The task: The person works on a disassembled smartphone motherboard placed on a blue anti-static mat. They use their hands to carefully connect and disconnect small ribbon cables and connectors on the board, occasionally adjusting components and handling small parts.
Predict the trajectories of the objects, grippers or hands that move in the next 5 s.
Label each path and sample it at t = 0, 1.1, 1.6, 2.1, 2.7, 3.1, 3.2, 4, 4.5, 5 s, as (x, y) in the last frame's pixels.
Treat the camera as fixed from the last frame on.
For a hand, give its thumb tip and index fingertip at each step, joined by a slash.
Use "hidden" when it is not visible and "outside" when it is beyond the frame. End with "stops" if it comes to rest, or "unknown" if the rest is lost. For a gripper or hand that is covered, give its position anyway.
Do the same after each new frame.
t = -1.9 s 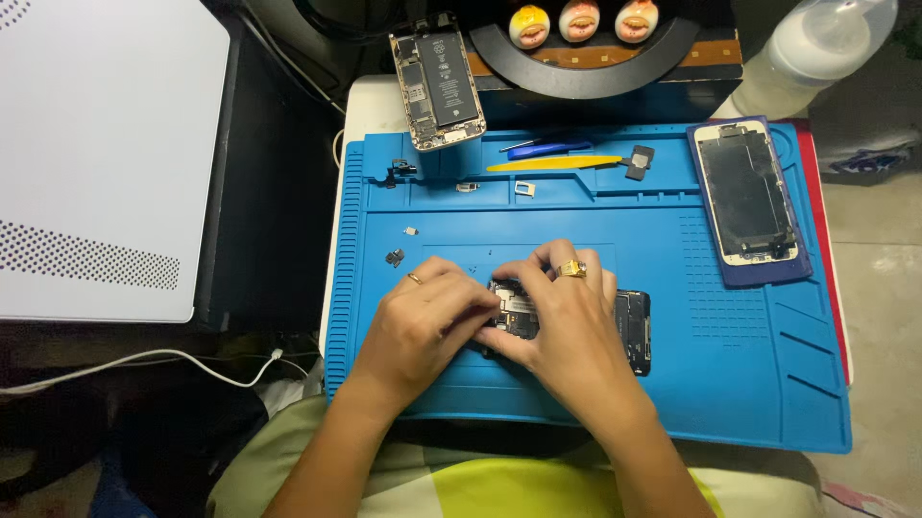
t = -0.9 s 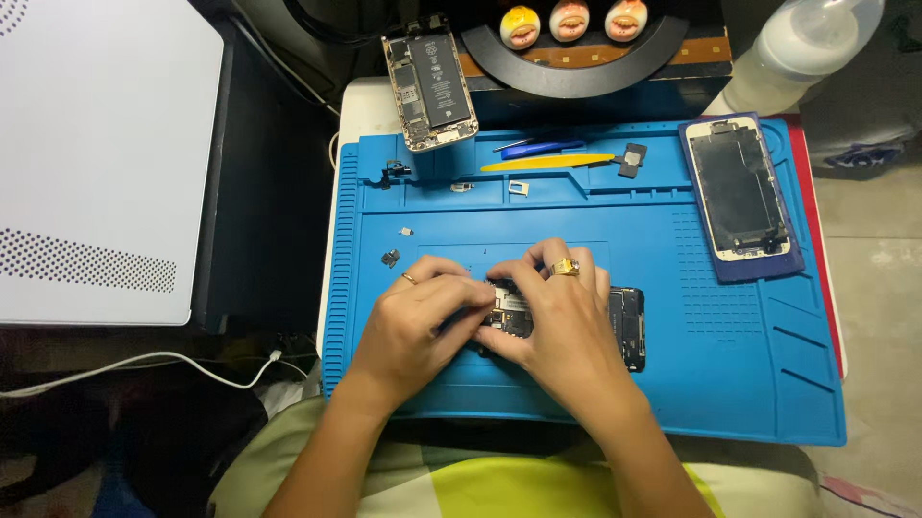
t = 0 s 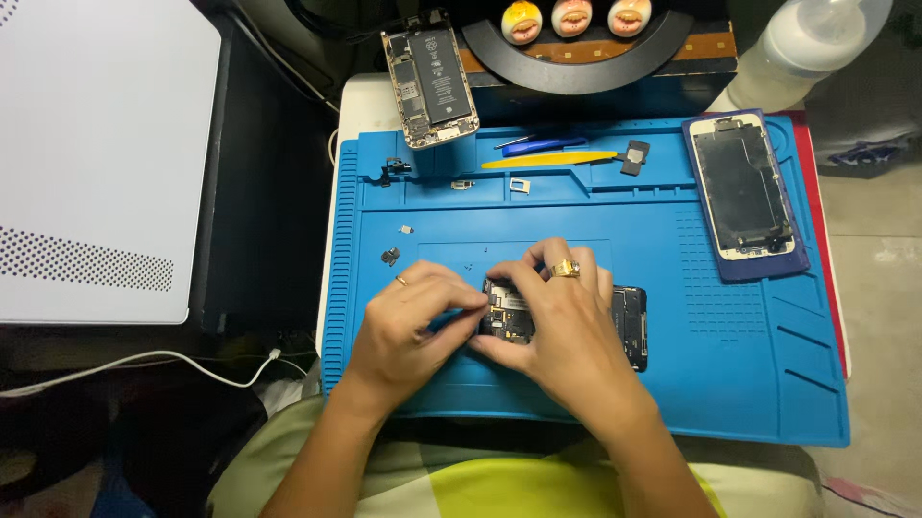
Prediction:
small blue precision screwdriver: (444, 322) (448, 335) stops
left hand: (478, 299)/(483, 308) (494, 328)/(487, 323) (489, 326)/(491, 322) (500, 334)/(503, 323) (498, 327)/(501, 323) (501, 327)/(498, 322) (497, 329)/(502, 325) (502, 329)/(497, 321) (497, 329)/(504, 328) (505, 334)/(496, 328)

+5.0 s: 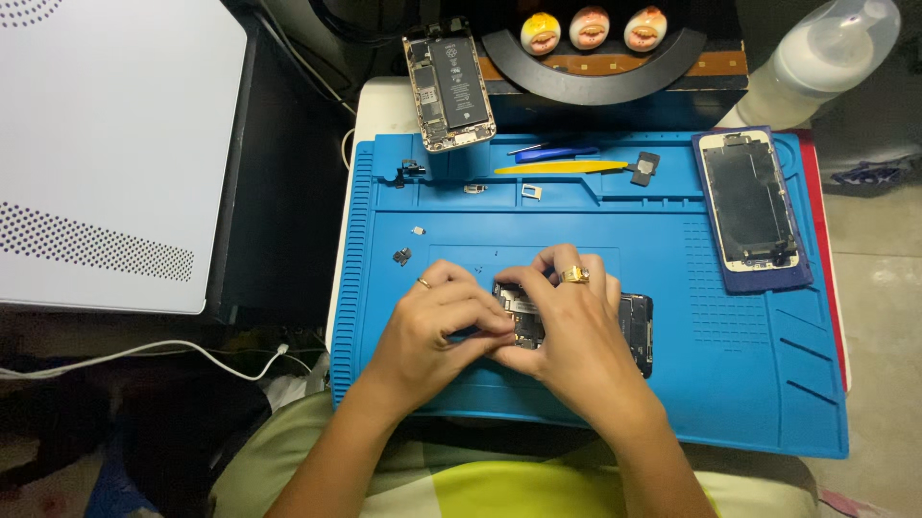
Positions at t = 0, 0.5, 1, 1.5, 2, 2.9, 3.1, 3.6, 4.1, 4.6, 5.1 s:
small blue precision screwdriver: (461, 337) (464, 341) (465, 347) (466, 346) (469, 338) (465, 342) (464, 339) (454, 325) (452, 314) (449, 302) (448, 268)
left hand: (514, 335)/(506, 330) (514, 337)/(513, 325) (504, 326)/(508, 324) (494, 328)/(512, 328) (508, 332)/(502, 323) (502, 331)/(512, 327) (508, 329)/(504, 324) (468, 334)/(476, 309) (456, 324)/(484, 284) (491, 315)/(485, 295) (479, 257)/(481, 257)
right hand: (485, 346)/(497, 287) (487, 339)/(498, 288) (497, 339)/(496, 288) (501, 343)/(496, 286) (489, 347)/(497, 286) (487, 343)/(496, 286) (483, 344)/(498, 293) (484, 353)/(496, 285) (506, 316)/(498, 291) (495, 314)/(493, 311) (511, 380)/(513, 273)

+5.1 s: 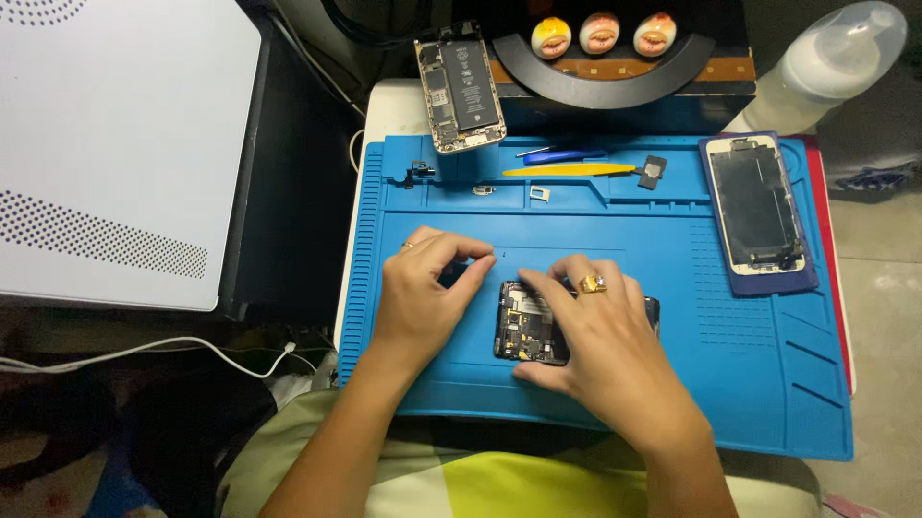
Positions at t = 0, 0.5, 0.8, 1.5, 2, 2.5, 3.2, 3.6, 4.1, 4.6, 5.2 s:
small blue precision screwdriver: (458, 269) (465, 265) (459, 274) (462, 288) (457, 291) (470, 303) hidden hidden (471, 314) stops
left hand: (489, 258)/(491, 259) (495, 260)/(496, 253) (493, 263)/(494, 261) (505, 276)/(503, 272) (497, 277)/(495, 278) (493, 295)/(491, 294) (499, 293)/(505, 294) (505, 298)/(514, 300) (510, 296)/(516, 298) stops
right hand: (519, 381)/(522, 275) (520, 362)/(521, 279) (529, 291)/(527, 262) (523, 285)/(521, 286) (521, 297)/(519, 275) (501, 341)/(512, 278) (501, 338)/(509, 279) (515, 309)/(514, 304) stops

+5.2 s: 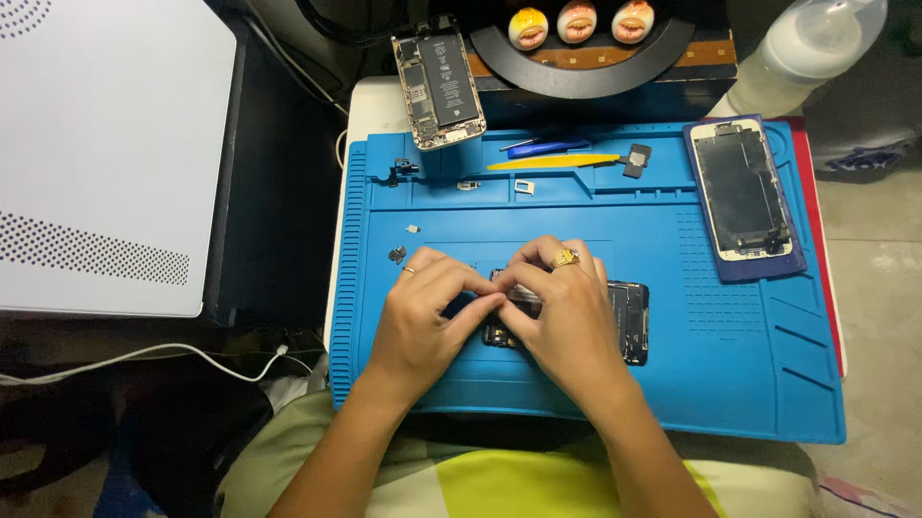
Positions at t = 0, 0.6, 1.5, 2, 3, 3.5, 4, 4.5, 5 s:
small blue precision screwdriver: (458, 304) (455, 307) (461, 305) (460, 307) hidden hidden (441, 298) (424, 275) (430, 271)
left hand: (498, 294)/(497, 291) (494, 291)/(500, 293) (494, 291)/(495, 294) (493, 294)/(495, 295) (492, 291)/(491, 297) (493, 293)/(488, 296) (476, 282)/(480, 286) (452, 264)/(453, 258) (457, 261)/(458, 258)
right hand: (500, 305)/(500, 298) (500, 302)/(502, 299) (498, 303)/(500, 300) (496, 303)/(500, 299) (498, 303)/(500, 299) (498, 302)/(500, 300) (486, 330)/(495, 288) (490, 353)/(491, 277) (489, 342)/(491, 273)

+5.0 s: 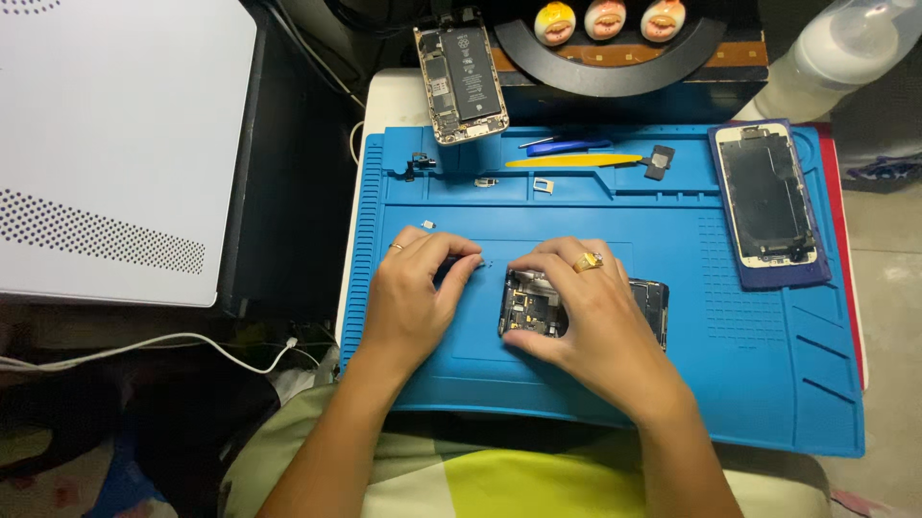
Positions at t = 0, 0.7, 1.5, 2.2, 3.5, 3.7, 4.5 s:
small blue precision screwdriver: (447, 268) (456, 288) (458, 290) (458, 314) hidden hidden hidden
left hand: (474, 259)/(475, 255) (495, 273)/(495, 277) (497, 274)/(495, 276) (493, 307)/(491, 307) (499, 314)/(522, 307) (519, 313)/(512, 308) (513, 311)/(513, 311)
right hand: (504, 343)/(509, 272) (511, 289)/(511, 286) (512, 288)/(514, 289) (526, 331)/(525, 265) (513, 313)/(515, 315) stops

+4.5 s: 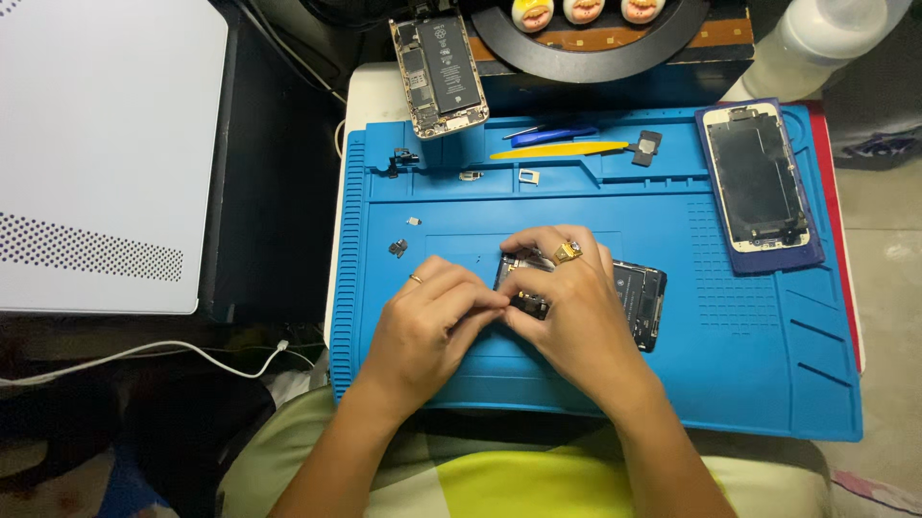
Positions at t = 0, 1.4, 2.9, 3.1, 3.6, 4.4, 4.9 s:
small blue precision screwdriver: hidden (464, 319) hidden (464, 321) (463, 317) (462, 317) (438, 296)
left hand: (499, 304)/(499, 304) (506, 310)/(492, 304) (498, 302)/(491, 304) (505, 305)/(494, 302) (503, 305)/(487, 304) (505, 308)/(486, 305) (471, 288)/(462, 287)
right hand: (498, 304)/(504, 311) (495, 309)/(507, 308) (499, 306)/(503, 308) (497, 307)/(505, 306) (496, 306)/(504, 308) (491, 311)/(503, 307) (521, 324)/(514, 272)

